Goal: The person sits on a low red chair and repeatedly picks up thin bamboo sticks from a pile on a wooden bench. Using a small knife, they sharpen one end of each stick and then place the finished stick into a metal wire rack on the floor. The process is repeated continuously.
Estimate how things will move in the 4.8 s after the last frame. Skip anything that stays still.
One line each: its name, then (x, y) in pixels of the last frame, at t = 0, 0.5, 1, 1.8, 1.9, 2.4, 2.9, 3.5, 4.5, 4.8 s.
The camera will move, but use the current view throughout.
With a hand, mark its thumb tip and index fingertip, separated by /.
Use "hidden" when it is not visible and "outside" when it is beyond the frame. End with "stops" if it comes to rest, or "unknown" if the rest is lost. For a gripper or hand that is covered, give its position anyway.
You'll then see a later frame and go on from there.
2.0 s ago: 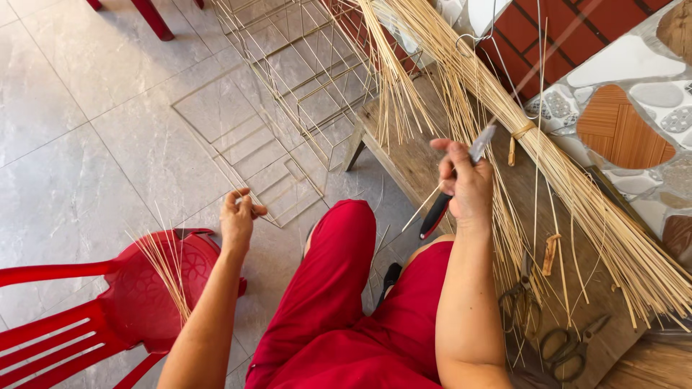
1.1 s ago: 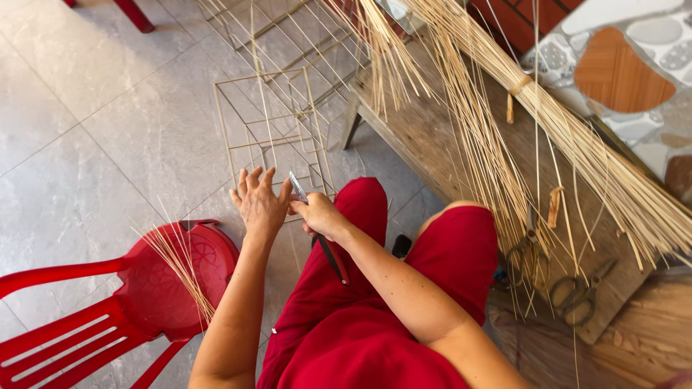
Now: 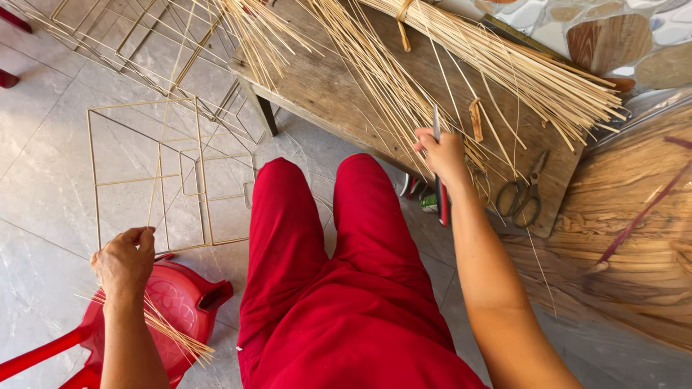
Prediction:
small knife with black and red handle: (440, 168) hidden hidden (507, 88) (500, 93) (402, 228) (394, 264) (436, 243) (413, 257) (395, 263)
long thin bamboo strip: (162, 146) (163, 199) stops
long bamboo stick: hidden hidden hidden (485, 76) (479, 82) (345, 168) (329, 188) (382, 229) (372, 222) (373, 229)
left hand: (147, 230)/(146, 235) (161, 251)/(154, 242) (174, 233)/(175, 225) (274, 195)/(278, 184) (294, 200)/(296, 187) (361, 175)/(360, 156) (318, 151)/(325, 134) (426, 314)/(446, 302) (369, 233)/(371, 205) (370, 242)/(371, 213)
right hand: (422, 137)/(417, 133) (422, 95)/(425, 95) (412, 103)/(419, 103) (484, 53)/(484, 53) (477, 57)/(477, 59) (374, 225)/(374, 225) (372, 271)/(374, 273) (409, 250)/(409, 254) (428, 251)/(403, 206) (405, 245)/(383, 210)

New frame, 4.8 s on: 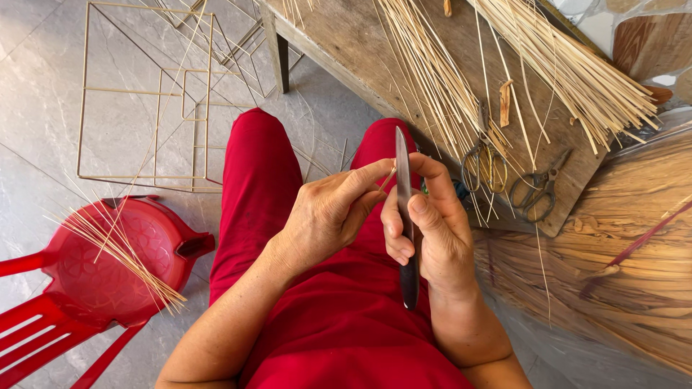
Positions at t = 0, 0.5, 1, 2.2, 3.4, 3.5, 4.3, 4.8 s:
small knife with black and red handle: (405, 216) (404, 217) (402, 216) (381, 230) (376, 209) (378, 206) (393, 189) (432, 151)
long bamboo stick: (387, 178) (387, 180) (390, 178) (365, 155) (338, 163) (360, 192) (367, 149) (359, 108)
split bamboo strip: hidden hidden hidden hidden hidden hidden (395, 124) (435, 95)
left hand: (379, 194)/(389, 157) (378, 195)/(387, 162) (369, 194)/(388, 165) (370, 159)/(370, 145) (338, 184)/(358, 170) (380, 246)/(406, 232) (363, 210)/(375, 220) (327, 192)/(343, 182)
right hand: (421, 196)/(404, 157) (422, 198)/(403, 162) (415, 195)/(401, 170) (366, 177)/(356, 166) (368, 178)/(352, 186) (374, 184)/(354, 201) (379, 160)/(366, 164) (419, 118)/(410, 119)

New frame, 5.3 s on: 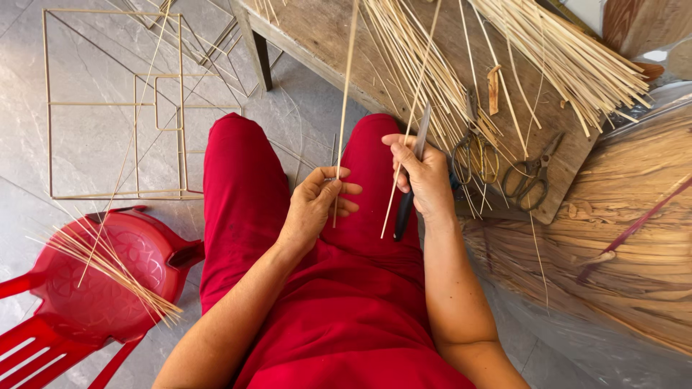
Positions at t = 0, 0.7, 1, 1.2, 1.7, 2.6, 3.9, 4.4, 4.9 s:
small knife with black and red handle: (412, 173) (427, 173) (424, 181) (423, 199) (381, 234) (498, 256) (429, 251) stops
long bamboo stick: (346, 97) (412, 147) (400, 158) (350, 114) (296, 115) (342, 106) (423, 200) stops
split bamboo strip: (412, 113) (428, 116) (428, 118) (421, 125) (433, 106) stops
left hand: (336, 181)/(346, 174) (356, 238)/(359, 238) (352, 243)/(354, 242) (338, 196)/(344, 198) (322, 157)/(326, 156) (493, 242)/(527, 222) (419, 204)/(423, 188) stops
right hand: (398, 145)/(388, 142) (403, 153)/(397, 151) (404, 156)/(386, 152) (431, 175)/(393, 145) (379, 242)/(374, 197) (529, 269)/(532, 201) (454, 240)/(447, 183) stops

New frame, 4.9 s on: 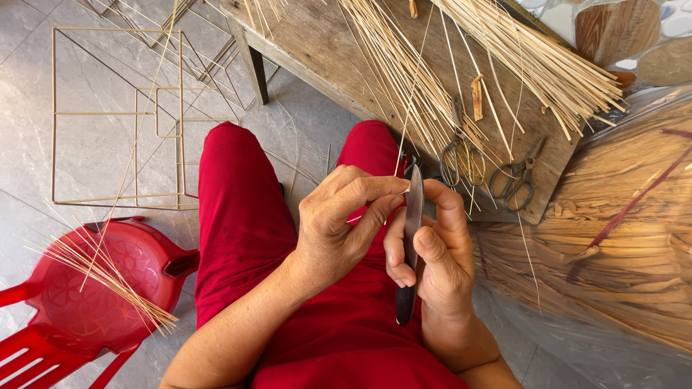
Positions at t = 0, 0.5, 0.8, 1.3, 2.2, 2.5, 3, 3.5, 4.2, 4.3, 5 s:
small knife with black and red handle: (410, 243) (405, 243) (405, 239) (382, 236) (358, 213) (363, 203) (381, 206) (413, 205) (402, 194) (389, 195) (394, 231)
long bamboo stick: (402, 192) (402, 188) (397, 181) (371, 173) (147, 273) outside (365, 129) (332, 109) (360, 151) (406, 169) (274, 113)
split bamboo strip: (409, 108) (409, 108) (409, 108) (409, 108) (409, 108) (409, 108) (409, 108) (409, 112) (384, 140) (360, 129) (273, 123)
left hand: (396, 199)/(401, 183) (385, 196)/(398, 182) (386, 193)/(392, 174) (371, 188)/(359, 148) outside outside (351, 262)/(364, 245) (334, 196)/(350, 190) (358, 214)/(363, 199) (366, 227)/(368, 206) (327, 175)/(322, 160)
right hand: (430, 232)/(422, 181) (424, 228)/(419, 180) (422, 215)/(416, 169) (391, 204)/(378, 165) (339, 172)/(334, 151) (354, 157)/(342, 146) (365, 175)/(357, 189) (395, 160)/(394, 160) (382, 170)/(383, 179) (364, 174)/(368, 183) (367, 238)/(363, 194)

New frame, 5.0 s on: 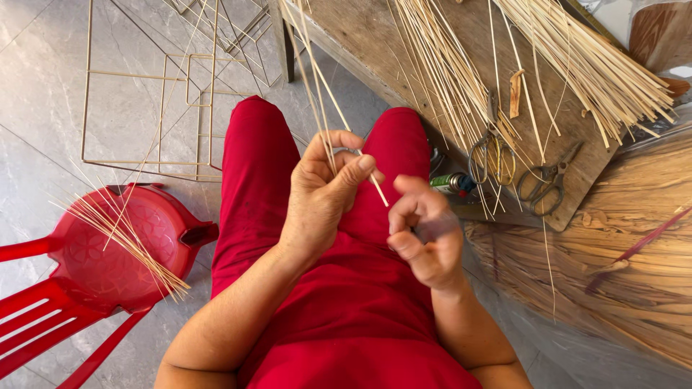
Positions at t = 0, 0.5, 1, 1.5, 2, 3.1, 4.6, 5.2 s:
small knife with black and red handle: (427, 227) (538, 286) (626, 270) (635, 237) (444, 193) (413, 228) (406, 228) (402, 223)
long bamboo stick: (316, 92) (257, 39) (270, 38) (314, 55) (362, 74) (359, 79) (395, 78) (369, 69)
split bamboo strip: (335, 103) (378, 169) (473, 169) (473, 188) (403, 157) (397, 159) (390, 156) (390, 143)
left hand: (363, 162)/(358, 146) (320, 105)/(297, 68) (283, 92)/(295, 92) (323, 112)/(340, 108) (393, 170)/(401, 157) (391, 172)/(398, 152) (390, 166)/(391, 151) (373, 159)/(378, 153)
right hand: (399, 230)/(397, 185) (522, 301)/(514, 284) outside/(671, 280) (614, 189)/(613, 200) (470, 167)/(419, 128) (428, 195)/(413, 147) (418, 190)/(408, 146) (406, 181)/(391, 147)

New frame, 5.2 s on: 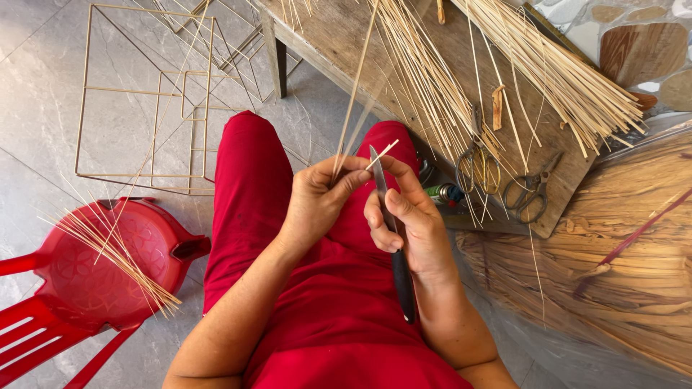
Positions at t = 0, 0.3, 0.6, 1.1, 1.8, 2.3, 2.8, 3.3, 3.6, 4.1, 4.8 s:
small knife with black and red handle: (391, 232) (369, 224) (351, 228) (374, 176) (526, 146) (384, 208) (381, 207) (385, 205) (414, 193) (441, 119) (440, 127)
long bamboo stick: (357, 86) (277, 86) (276, 106) (237, 125) (129, 136) (314, 125) (338, 121) (348, 107) (344, 100) (332, 94) (334, 112)
split bamboo strip: (378, 156) (336, 213) (339, 163) (361, 145) (288, 202) (387, 144) (367, 151) (363, 128) (349, 101) (345, 99) (362, 123)
left hand: (362, 171)/(367, 165) (297, 163)/(310, 200) (293, 225)/(283, 242) (266, 273)/(248, 288) (191, 291)/(180, 307) (300, 242)/(295, 256) (336, 205)/(339, 210) (340, 189)/(347, 197) (325, 180)/(336, 189) (307, 189)/(319, 194) (271, 216)/(285, 228)
right hand: (394, 192)/(379, 159) (359, 234)/(354, 192) (319, 243)/(311, 199) (360, 181)/(373, 138) (558, 95)/(576, 71) (371, 184)/(356, 184) (351, 184)/(346, 187) (352, 169)/(350, 174) (390, 127)/(383, 135) (430, 100)/(450, 80) (521, 205)/(548, 199)

